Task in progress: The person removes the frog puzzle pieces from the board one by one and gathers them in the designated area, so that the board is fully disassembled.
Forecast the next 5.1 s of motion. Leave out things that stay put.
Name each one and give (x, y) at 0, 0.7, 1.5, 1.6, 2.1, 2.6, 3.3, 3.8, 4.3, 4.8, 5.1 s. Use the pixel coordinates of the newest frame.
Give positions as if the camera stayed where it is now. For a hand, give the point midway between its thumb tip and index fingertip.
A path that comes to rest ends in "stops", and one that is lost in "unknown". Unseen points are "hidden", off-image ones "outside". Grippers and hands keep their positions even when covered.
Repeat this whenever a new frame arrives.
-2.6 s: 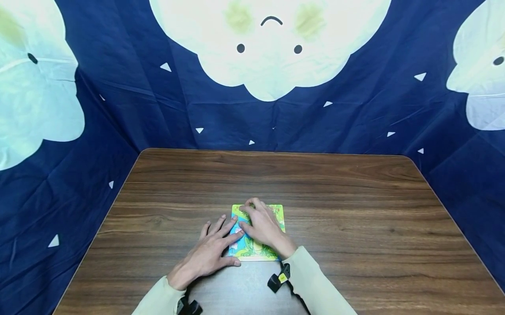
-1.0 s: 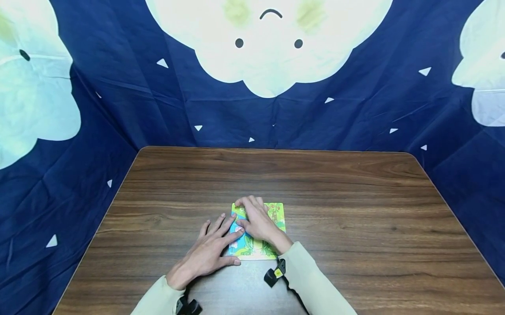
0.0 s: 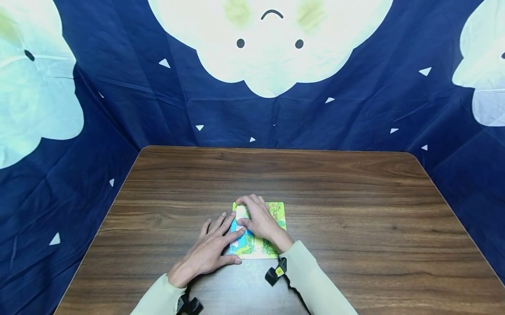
green and blue corner puzzle piece: (242, 212) (245, 214) (245, 212) (245, 212) (248, 214) (252, 214) (267, 211) (282, 208) (299, 206) (312, 204) (319, 202)
right hand: (230, 212) (230, 214) (236, 214) (237, 214) (238, 213) (246, 212) (261, 211) (276, 208) (295, 206) (308, 204) (314, 202)

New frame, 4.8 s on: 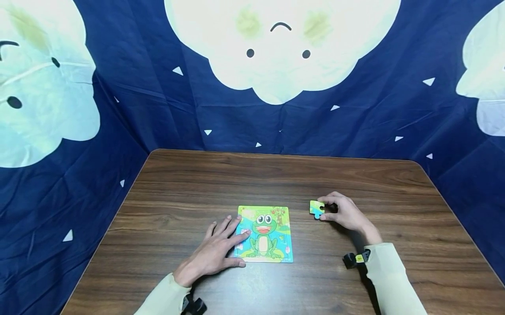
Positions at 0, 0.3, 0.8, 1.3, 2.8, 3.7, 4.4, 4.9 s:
right hand: (312, 209) (319, 207) (321, 206) (322, 206) (303, 201) (262, 211) (249, 218) (245, 220)

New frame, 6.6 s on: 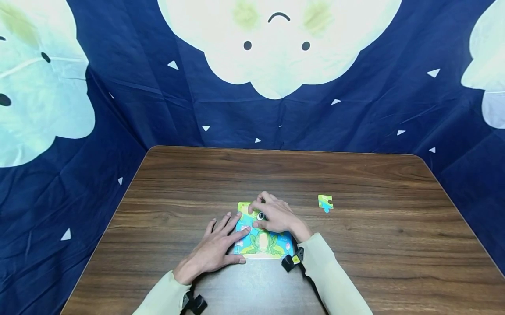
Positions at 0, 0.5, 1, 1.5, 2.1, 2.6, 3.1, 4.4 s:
puzzle piece with frog eyes: (261, 214) (261, 214) (262, 212) (264, 212) (264, 212) (265, 211) (266, 212) (306, 210)
right hand: (244, 219) (244, 219) (244, 218) (246, 214) (250, 214) (250, 214) (250, 215) (291, 212)

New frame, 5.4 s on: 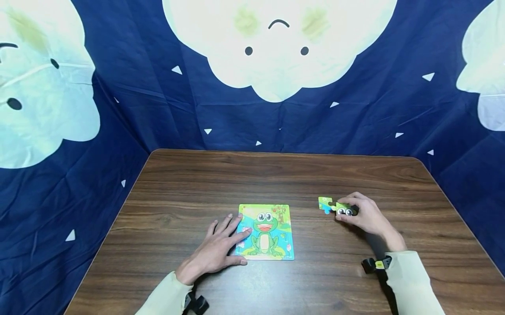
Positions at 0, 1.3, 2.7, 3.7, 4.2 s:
right hand: (332, 211) (339, 206) (338, 203) (303, 201) (280, 209)

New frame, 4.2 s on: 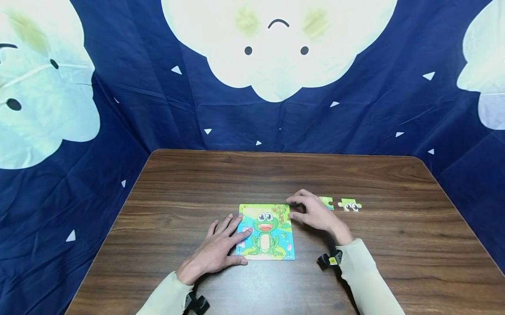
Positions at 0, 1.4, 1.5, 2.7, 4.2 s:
right hand: (280, 209) (266, 224) (265, 224) (266, 225) (267, 220)

